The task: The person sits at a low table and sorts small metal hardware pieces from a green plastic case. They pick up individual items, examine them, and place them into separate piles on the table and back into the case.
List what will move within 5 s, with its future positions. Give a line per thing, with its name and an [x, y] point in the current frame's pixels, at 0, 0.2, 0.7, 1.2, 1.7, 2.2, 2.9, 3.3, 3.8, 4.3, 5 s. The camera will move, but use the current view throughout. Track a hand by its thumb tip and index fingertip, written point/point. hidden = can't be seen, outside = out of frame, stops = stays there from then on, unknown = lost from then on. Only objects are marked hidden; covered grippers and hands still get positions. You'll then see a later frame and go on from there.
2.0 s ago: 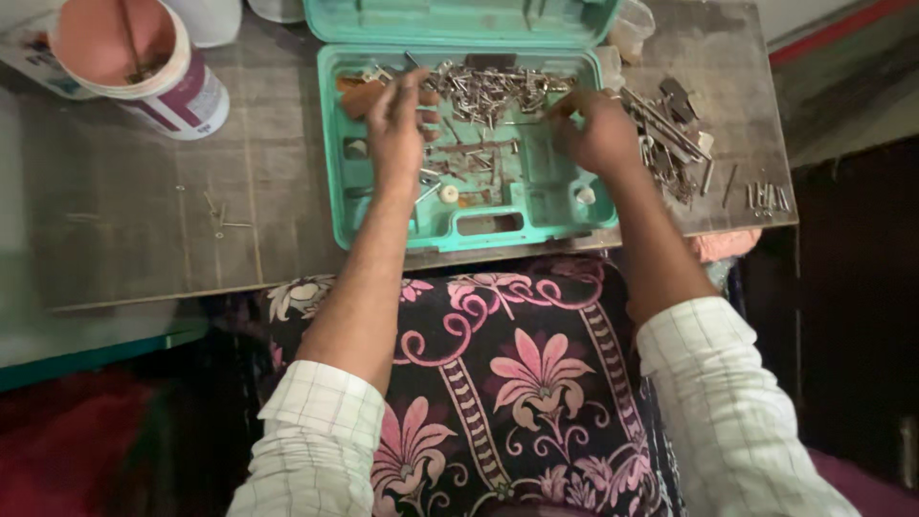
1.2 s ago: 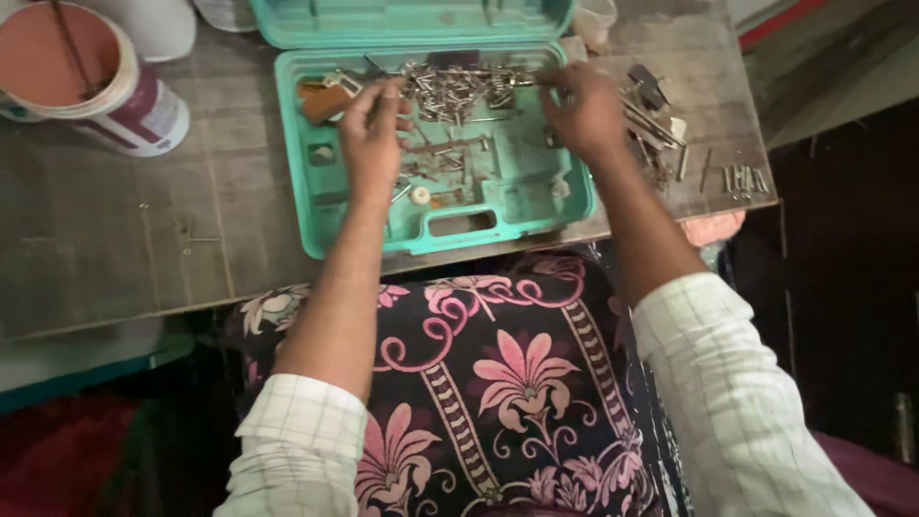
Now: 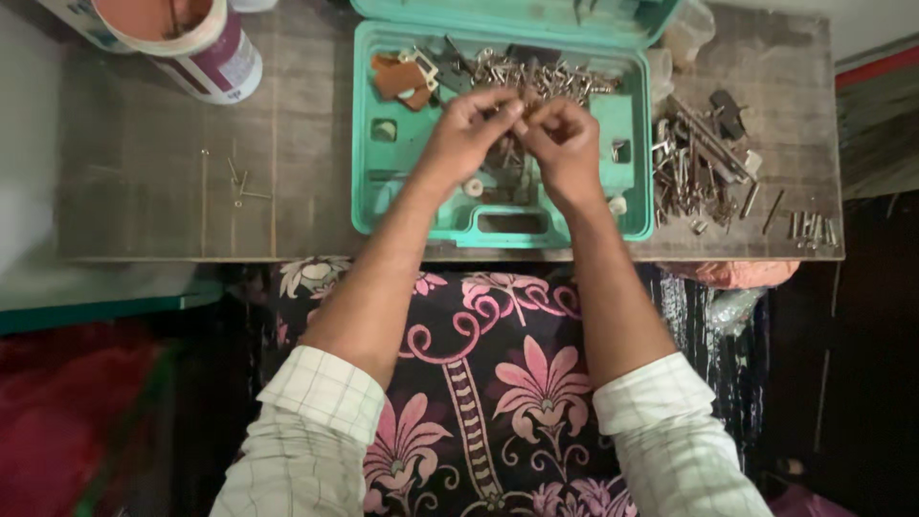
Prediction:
long metal rod: [520, 115] [497, 88] [493, 90] [502, 111] hidden hidden hidden hidden hidden hidden hidden
handful of metal screws: hidden hidden hidden hidden hidden hidden [501, 78] [505, 81] [501, 91] [503, 100] [502, 116]
left hand: [516, 110]/[525, 100] [490, 92]/[504, 82] [483, 88]/[491, 70] [505, 103]/[500, 74] [492, 80]/[486, 50] [449, 59]/[458, 54] [452, 67]/[461, 62] [455, 66]/[464, 60] [455, 67]/[465, 60] [456, 68]/[465, 61] [462, 71]/[468, 62]
right hand: [518, 125]/[528, 121] [507, 143]/[505, 127] [504, 156]/[500, 148] [506, 157]/[506, 153] [596, 160]/[597, 162] [693, 173]/[710, 170] [500, 103]/[516, 66] [506, 104]/[521, 66] [507, 118]/[510, 73] [499, 129]/[505, 71] [501, 140]/[501, 101]

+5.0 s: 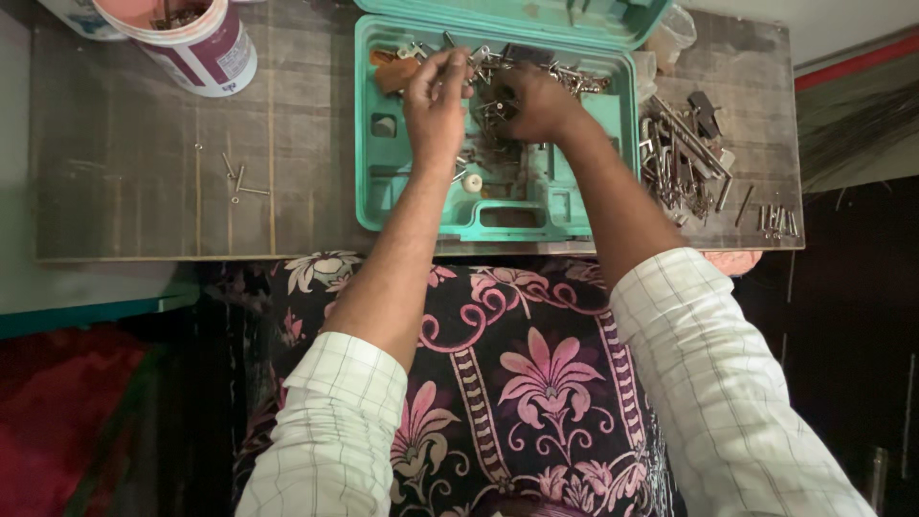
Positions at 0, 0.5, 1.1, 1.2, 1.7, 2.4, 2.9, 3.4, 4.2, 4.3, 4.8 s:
handful of metal screws: [497, 106] [494, 111] [480, 104] [479, 109] [459, 85] [467, 84] [470, 83] [474, 86] [469, 112] [473, 119] [466, 106]
slim silver bolt: hidden hidden hidden hidden hidden [481, 100] [487, 97] [504, 80] [502, 77] [500, 78] [525, 66]
left hand: [460, 59]/[465, 50] [474, 75]/[476, 67] [453, 83]/[482, 70] [454, 76]/[488, 57] [406, 42]/[463, 10] [406, 47]/[472, 14] [403, 49]/[475, 16] [405, 53]/[474, 20] [465, 73]/[481, 69] [475, 82]/[479, 80] [415, 58]/[471, 46]
right hand: [496, 130]/[495, 91] [515, 95]/[517, 84] [527, 103]/[509, 67] [537, 96]/[519, 62] [523, 94]/[521, 84] [496, 108]/[499, 95] [500, 106]/[504, 95] [509, 89]/[511, 90] [516, 82]/[517, 73] [517, 83]/[518, 75] [535, 72]/[537, 67]

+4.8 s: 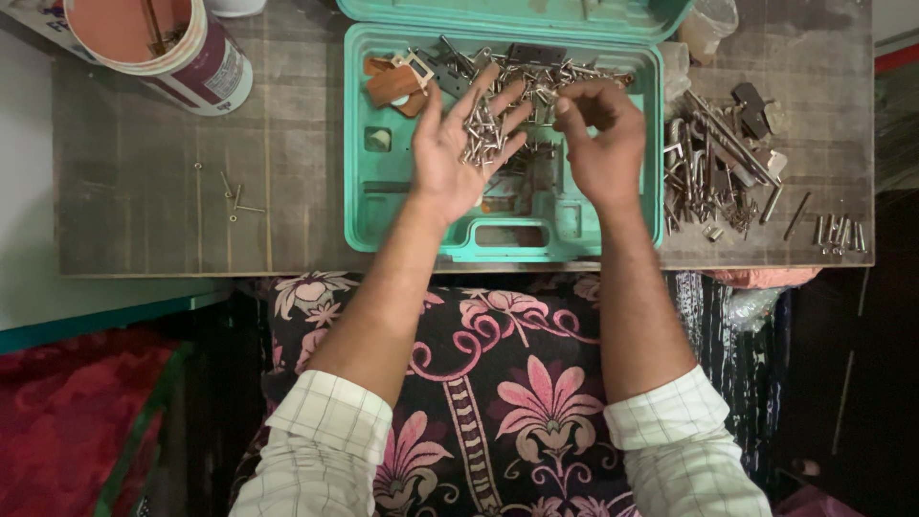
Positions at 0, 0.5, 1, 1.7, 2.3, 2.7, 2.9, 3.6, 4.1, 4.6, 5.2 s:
handful of metal screws: [482, 135] [491, 132] [486, 137] [494, 168] [494, 168] [494, 168] [494, 168] hidden hidden hidden hidden
slim silver bolt: [550, 95] [567, 88] [564, 90] [570, 89] [531, 111] [522, 119] [525, 122] [526, 119] [524, 128] stops
left hand: [429, 84]/[493, 67] [423, 82]/[499, 57] [464, 96]/[487, 62] [498, 95]/[518, 72] [499, 105]/[515, 90] [512, 110]/[501, 115] [516, 115]/[507, 120] [521, 123]/[503, 129] [517, 120]/[503, 121] stops
right hand: [560, 102]/[562, 97] [575, 90]/[579, 85] [572, 92]/[575, 90] [578, 93]/[581, 89] [545, 115]/[548, 112] [537, 125]/[544, 118] [536, 125]/[533, 124] [533, 129]/[531, 129] [523, 139]/[536, 120] [520, 140]/[534, 118] [522, 140]/[541, 117]

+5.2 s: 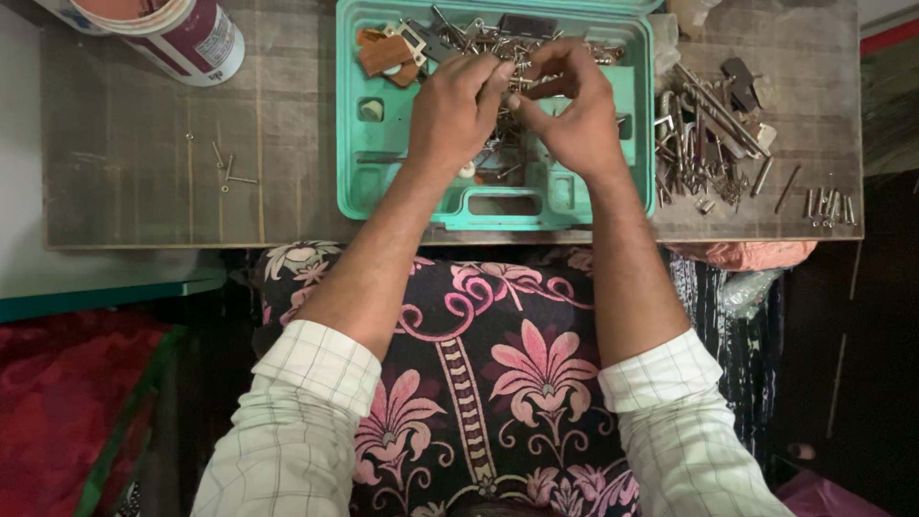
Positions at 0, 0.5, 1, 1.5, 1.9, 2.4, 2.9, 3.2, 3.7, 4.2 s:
right hand: [518, 93]/[536, 71] [521, 90]/[523, 78] [514, 96]/[532, 62] [522, 82]/[522, 86] [520, 82]/[526, 76] [523, 97]/[530, 71] [519, 91]/[531, 68] [520, 84]/[526, 77] [523, 95]/[535, 73] [522, 83]/[527, 75]

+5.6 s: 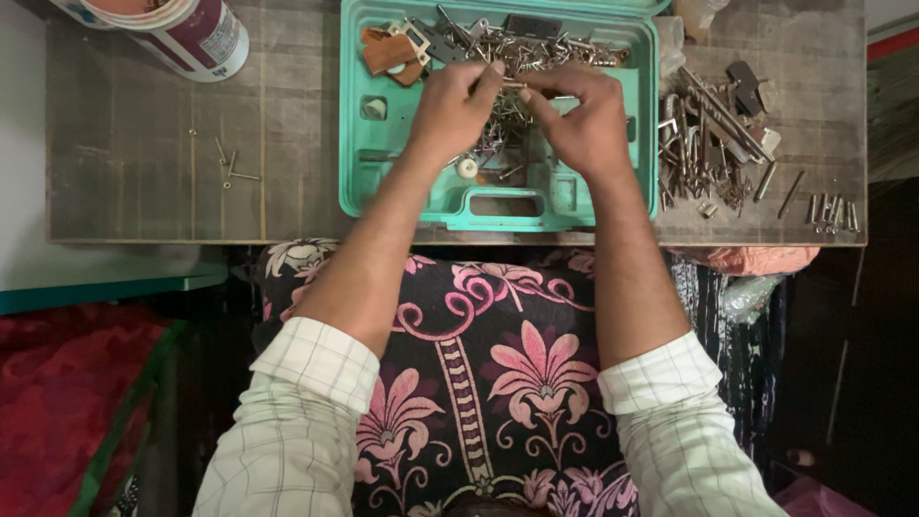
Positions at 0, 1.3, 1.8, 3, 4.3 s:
slim silver bolt: [511, 85] [499, 48] [460, 57] [307, 81] hidden
small metal nut: [524, 88] [525, 79] [480, 100] hidden hidden
left hand: [502, 65]/[488, 94] [492, 56]/[484, 49] [455, 67]/[470, 68] [283, 59]/[327, 47] [126, 148]/[192, 111]
right hand: [525, 95]/[525, 75] [531, 90]/[531, 76] [487, 107]/[490, 95] [552, 67]/[543, 84] [551, 81]/[543, 84]

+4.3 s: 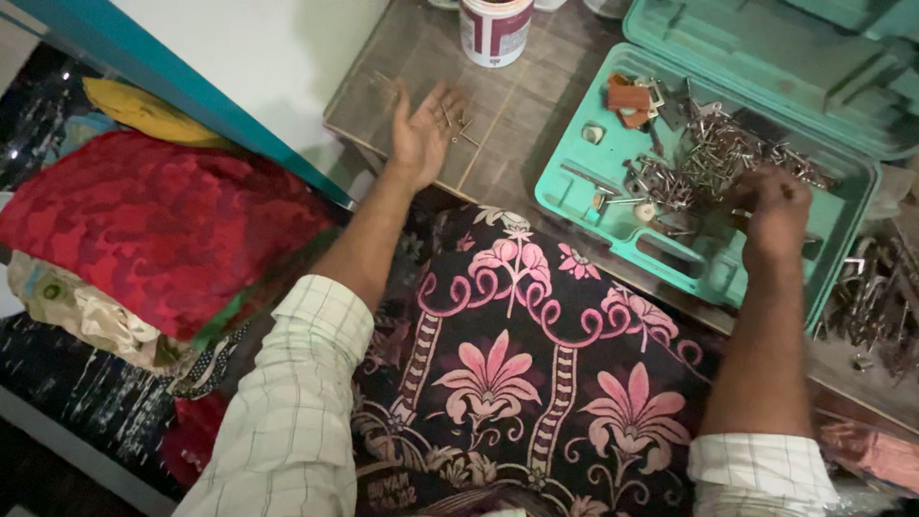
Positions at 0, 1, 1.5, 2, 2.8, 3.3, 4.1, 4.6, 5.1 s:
slim silver bolt: hidden hidden hidden [472, 198] [468, 109] [472, 108] [481, 108] stops
small metal nut: hidden hidden hidden hidden hidden [756, 165] [750, 166] [735, 168] [737, 160]
left hand: [399, 86]/[446, 81] [410, 93]/[429, 71] [431, 194]/[443, 202] [471, 206]/[477, 190] [473, 107]/[466, 102] [758, 159]/[778, 143] [741, 165]/[750, 156] [730, 165]/[741, 156] [728, 159]/[737, 153]
right hand: [757, 175]/[748, 174] [748, 177]/[737, 181] [740, 191]/[732, 195] [747, 192]/[733, 192] [747, 185]/[738, 190] [752, 171]/[744, 163] [741, 174]/[734, 174] [726, 171]/[731, 171] [736, 168]/[726, 169]

